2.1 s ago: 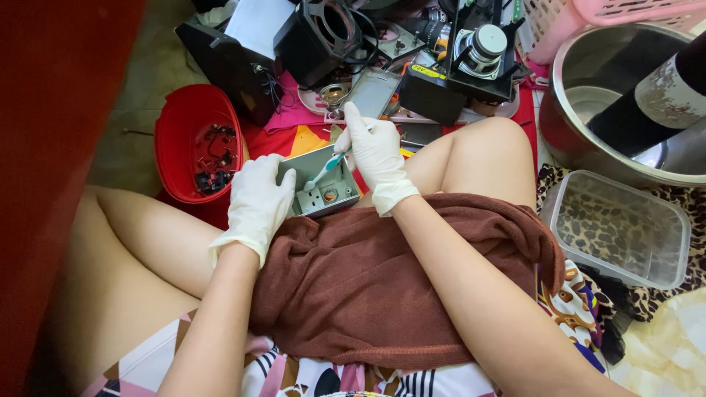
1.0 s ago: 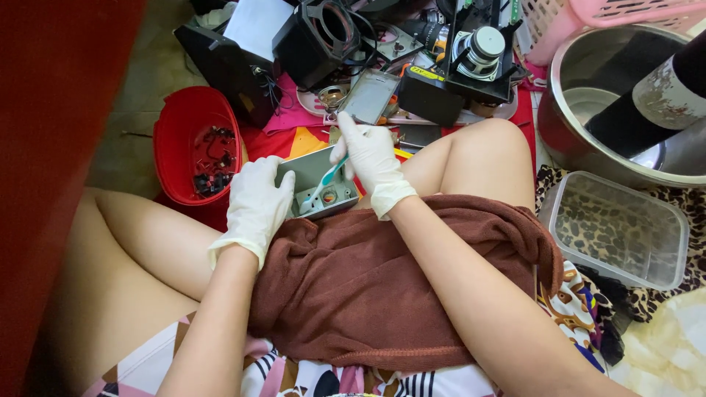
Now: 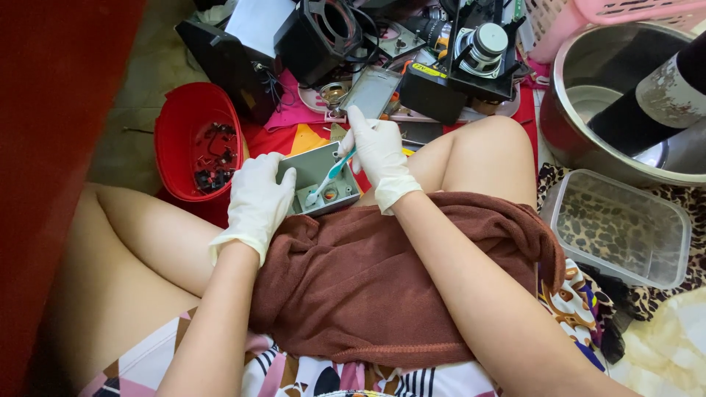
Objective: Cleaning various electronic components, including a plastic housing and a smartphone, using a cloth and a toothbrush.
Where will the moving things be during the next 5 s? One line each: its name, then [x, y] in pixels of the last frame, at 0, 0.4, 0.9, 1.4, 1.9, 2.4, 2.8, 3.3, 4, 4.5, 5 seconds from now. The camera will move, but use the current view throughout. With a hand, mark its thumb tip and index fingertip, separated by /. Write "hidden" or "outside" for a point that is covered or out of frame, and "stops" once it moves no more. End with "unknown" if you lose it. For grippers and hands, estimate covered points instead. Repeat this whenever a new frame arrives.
teal and white toothbrush: [335, 170] [335, 171] [334, 172] [326, 175] [325, 165] [327, 165] [324, 163] [317, 177] [315, 188] [320, 175] [321, 169]
right hand: [352, 107]/[344, 146] [349, 109]/[342, 149] [345, 110]/[339, 150] [333, 114]/[329, 156] [330, 113]/[326, 152] [318, 122]/[324, 164] [294, 140]/[319, 178] [289, 160]/[314, 183] [292, 161]/[315, 185] [298, 158]/[320, 182] [300, 150]/[317, 176]

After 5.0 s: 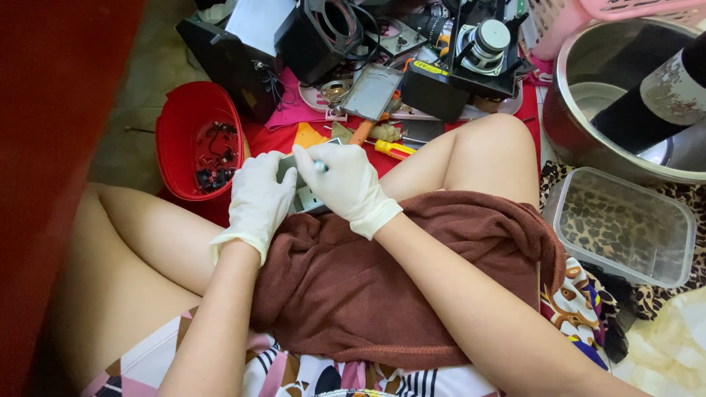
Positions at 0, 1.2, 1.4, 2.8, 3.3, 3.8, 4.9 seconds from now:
teal and white toothbrush: [320, 168] [319, 167] [320, 168] [330, 161] [344, 158] [331, 160] [317, 157]
left hand: [295, 172]/[284, 166] [296, 172]/[285, 166] [296, 172]/[285, 167] [295, 172]/[285, 165] [295, 172]/[284, 165] [297, 172]/[286, 166] [274, 185]/[282, 162]
right hand: [298, 149]/[316, 175] [299, 152]/[322, 176] [302, 154]/[324, 179] [305, 142]/[332, 174] [318, 130]/[342, 174] [312, 150]/[335, 173] [300, 148]/[320, 170]

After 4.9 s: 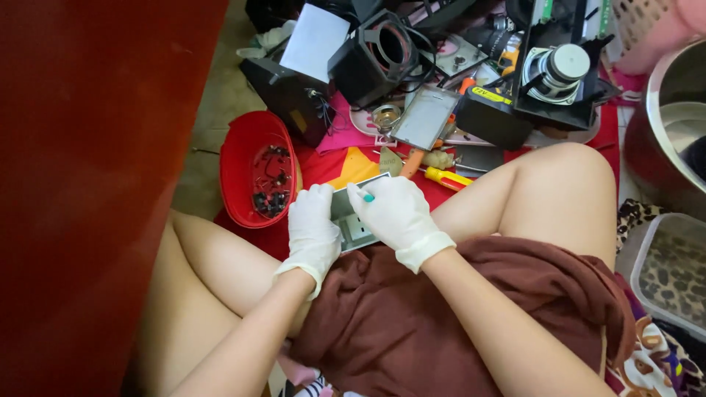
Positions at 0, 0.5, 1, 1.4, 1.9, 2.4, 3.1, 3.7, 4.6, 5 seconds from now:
grey plastic housing: [359, 215] [345, 203] [368, 202] [375, 179] [371, 191] [375, 204] [379, 221] [389, 194] [394, 213] [390, 198]
teal and white toothbrush: [367, 198] [369, 177] [389, 166] [393, 182] [396, 184] [373, 193] [364, 183] [400, 159] [424, 199] [427, 205]
left hand: [325, 220]/[333, 198] [318, 215]/[321, 194] [337, 213]/[338, 193] [339, 186]/[337, 177] [332, 189]/[338, 191] [357, 186]/[364, 187] [345, 220]/[348, 206] [368, 193]/[359, 185] [378, 224]/[356, 213] [369, 216]/[347, 209]
right hand: [352, 190]/[370, 211] [351, 172]/[356, 175] [371, 159]/[372, 167] [392, 163]/[400, 167] [398, 160]/[410, 172] [361, 186]/[376, 194] [352, 170]/[359, 183] [392, 142]/[400, 151] [398, 176]/[409, 180] [425, 198]/[448, 177]

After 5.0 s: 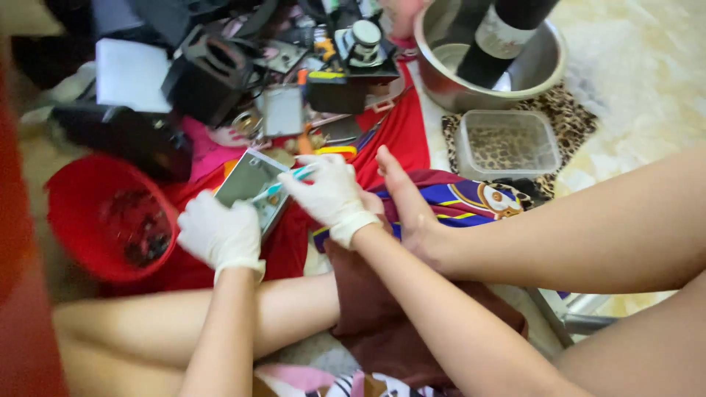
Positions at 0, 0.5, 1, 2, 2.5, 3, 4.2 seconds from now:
grey plastic housing: [255, 192] [283, 206] [283, 206] [283, 206] [283, 206] [283, 206] [283, 198]
teal and white toothbrush: [282, 184] [319, 194] [319, 194] [319, 194] [319, 194] [319, 194] [310, 189]
blue and maroon printed cloth: [463, 201] [463, 201] [475, 240] [471, 240] [479, 231] [464, 230] [444, 223]
left hand: [239, 210]/[218, 210] [318, 236]/[339, 234] [362, 254]/[358, 235] [365, 211]/[369, 204] [346, 222]/[357, 212] [364, 213]/[368, 230] [287, 215]/[242, 218]
right hand: [280, 179]/[295, 164] [346, 224]/[349, 180] [375, 235]/[377, 227] [364, 214]/[367, 193] [404, 192]/[404, 184] [423, 196]/[419, 187] [328, 171]/[342, 161]

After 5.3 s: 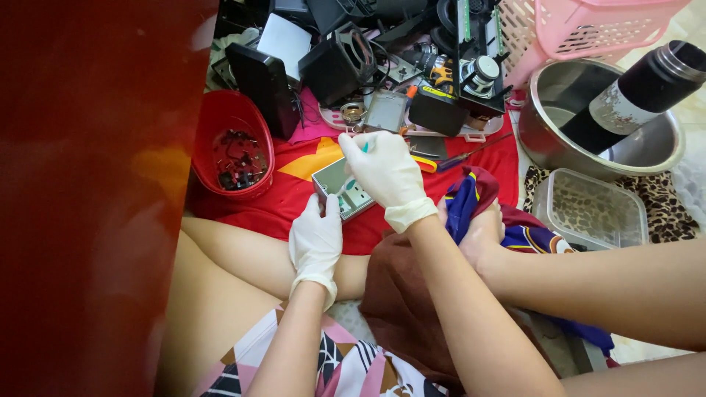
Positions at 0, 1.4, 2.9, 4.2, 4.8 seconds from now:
grey plastic housing: [345, 187] [351, 182] [354, 191] [363, 185] [363, 185]
teal and white toothbrush: [360, 160] [351, 161] [366, 169] [381, 169] [386, 175]
left hand: [336, 196]/[320, 196] [335, 196]/[318, 196] [379, 221]/[329, 182] [384, 215]/[335, 182] [382, 214]/[331, 180]
right hand: [342, 143]/[342, 167] [329, 156]/[335, 175] [349, 146]/[356, 160] [374, 116]/[369, 137] [368, 148]/[372, 160]

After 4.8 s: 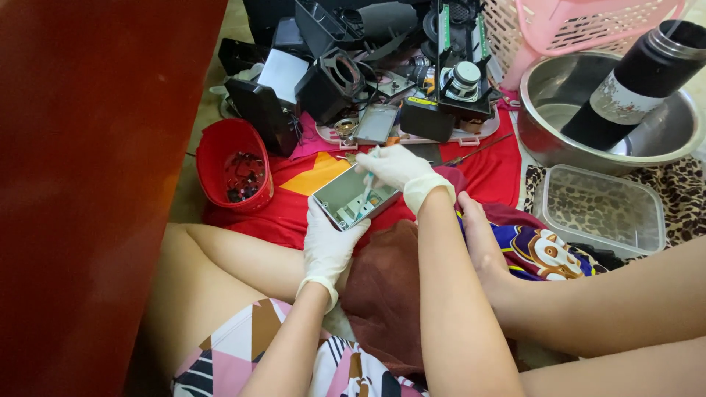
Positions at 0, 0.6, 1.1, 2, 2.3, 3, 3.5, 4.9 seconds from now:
teal and white toothbrush: [368, 183] [362, 187] [359, 187] [350, 180] [346, 188] [359, 186] [355, 186] [367, 191]
right hand: [351, 159]/[361, 171] [344, 157]/[349, 169] [341, 160]/[344, 175] [332, 147]/[332, 161] [331, 152]/[331, 166] [337, 156]/[341, 163] [337, 162]/[340, 171] [353, 170]/[350, 175]

